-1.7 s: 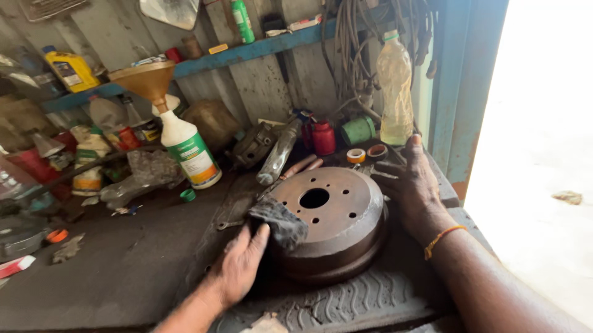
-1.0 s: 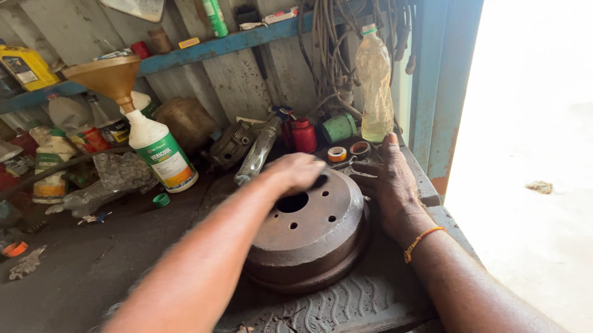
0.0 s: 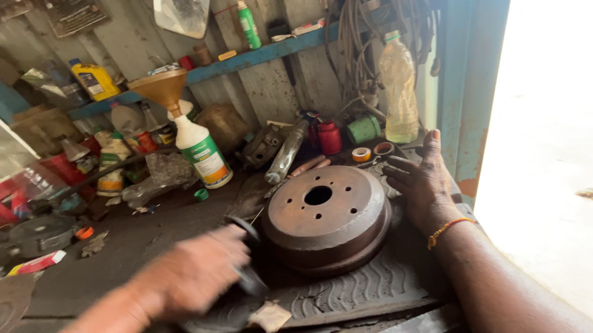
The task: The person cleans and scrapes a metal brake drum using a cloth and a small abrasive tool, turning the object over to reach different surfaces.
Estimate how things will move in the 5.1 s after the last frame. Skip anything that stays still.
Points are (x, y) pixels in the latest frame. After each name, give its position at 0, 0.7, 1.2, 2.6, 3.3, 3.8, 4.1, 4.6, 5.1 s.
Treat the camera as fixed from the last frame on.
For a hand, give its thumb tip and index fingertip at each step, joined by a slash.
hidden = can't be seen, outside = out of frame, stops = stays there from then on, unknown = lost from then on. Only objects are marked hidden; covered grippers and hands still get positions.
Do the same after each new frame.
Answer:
dark grey cloth rag: (243, 264) (138, 260) stops
small folded piece of sandpaper: (270, 316) (280, 317) (284, 218) (298, 200) (296, 191) (291, 187) (289, 195) (270, 193) (303, 214)
left hand: (230, 275)/(240, 263) (269, 329)/(286, 296) (283, 208)/(284, 202) (311, 216)/(301, 195) (302, 208)/(300, 195) (298, 204)/(295, 191) (291, 218)/(289, 199) (282, 203)/(281, 191) (306, 235)/(302, 212)
right hand: (437, 133)/(422, 150) (424, 132)/(390, 156) (418, 134)/(403, 145) (414, 136)/(390, 141) (412, 134)/(389, 143) (411, 134)/(385, 140) (412, 137)/(383, 149) (413, 138)/(398, 140) (412, 135)/(385, 147)

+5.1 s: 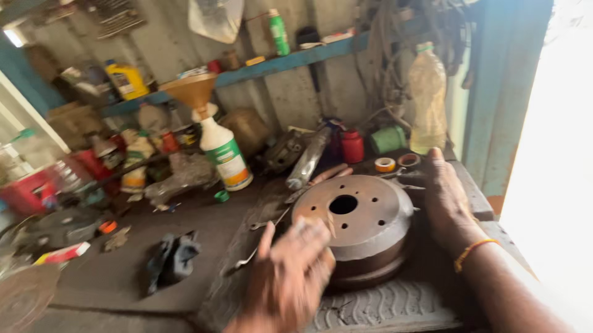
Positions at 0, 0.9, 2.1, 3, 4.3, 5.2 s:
small folded piece of sandpaper: (321, 225) (337, 204) hidden hidden hidden (348, 194)
left hand: (325, 248)/(321, 224) (352, 222)/(350, 211) (390, 238)/(374, 212) (304, 197)/(301, 209) (351, 184)/(347, 176) (264, 180)/(290, 171)
right hand: (436, 152)/(407, 162) (429, 152)/(404, 161) (421, 153)/(394, 165) (431, 152)/(406, 161) (416, 152)/(397, 160) (432, 151)/(400, 162)

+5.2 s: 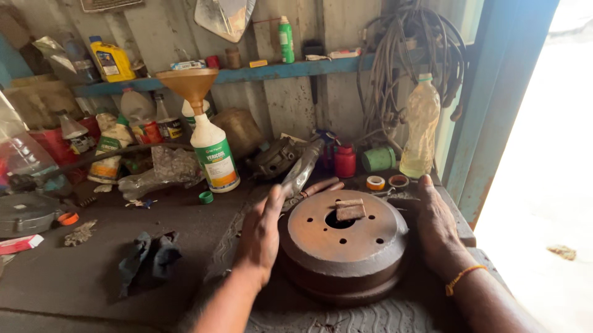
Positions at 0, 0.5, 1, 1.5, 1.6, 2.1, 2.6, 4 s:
left hand: (272, 187)/(292, 181) (263, 197)/(283, 201) (269, 195)/(289, 196) (267, 198)/(283, 198) (263, 201)/(276, 196) (264, 195)/(280, 192) (266, 191)/(283, 192) (253, 197)/(275, 194)
right hand: (428, 178)/(395, 184) (334, 218)/(335, 192) (366, 263)/(367, 210) outside/(337, 236) outside/(343, 229) outside/(340, 234) outside/(338, 241) (303, 219)/(312, 189)

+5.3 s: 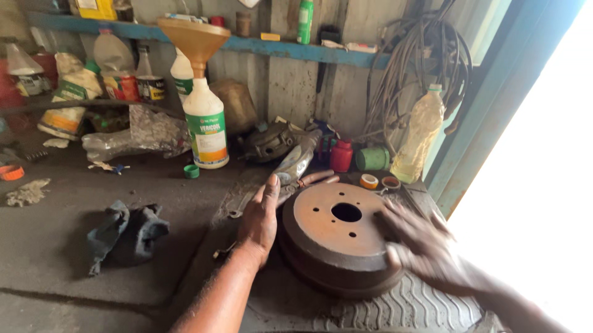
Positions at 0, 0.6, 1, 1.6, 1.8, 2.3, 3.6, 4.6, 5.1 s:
small folded piece of sandpaper: hidden hidden hidden hidden hidden (341, 217) hidden (348, 206) (381, 208)
right hand: (393, 254)/(386, 204) (373, 262)/(369, 202) (373, 269)/(366, 214) (343, 229)/(339, 193) (323, 218)/(331, 181) (350, 226)/(339, 213) (316, 233)/(342, 229) (356, 192)/(352, 179) (409, 191)/(398, 187)

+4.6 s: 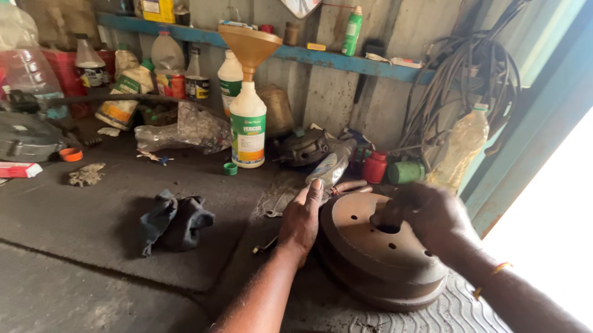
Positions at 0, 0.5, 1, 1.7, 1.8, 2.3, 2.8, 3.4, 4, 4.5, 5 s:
small folded piece of sandpaper: (387, 220) (421, 227) (424, 219) (417, 232) (410, 224) (384, 209) hidden hidden (364, 229) (382, 223) (368, 228)
right hand: (397, 207)/(393, 193) (454, 212)/(441, 206) (432, 230)/(426, 225) (413, 289)/(417, 229) (416, 266)/(411, 217) (387, 238)/(387, 200) (371, 225)/(375, 203) (341, 249)/(344, 205) (370, 313)/(358, 234) (366, 239)/(373, 226) (387, 206)/(383, 209)

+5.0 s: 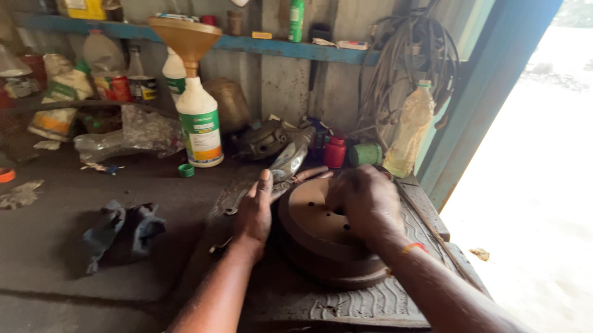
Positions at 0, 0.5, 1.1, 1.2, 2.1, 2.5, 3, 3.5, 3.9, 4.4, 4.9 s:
small folded piece of sandpaper: (316, 209) (297, 217) (291, 197) (295, 195) (322, 185) (330, 188) (345, 183) (289, 193) (379, 212) stops
right hand: (339, 186)/(337, 189) (309, 257)/(298, 225) (289, 241)/(290, 210) (276, 224)/(280, 201) (313, 213)/(318, 190) (324, 222)/(328, 188) (340, 220)/(345, 184) (283, 254)/(289, 204) (373, 285)/(378, 215) (374, 280)/(378, 212) (376, 281)/(382, 211)

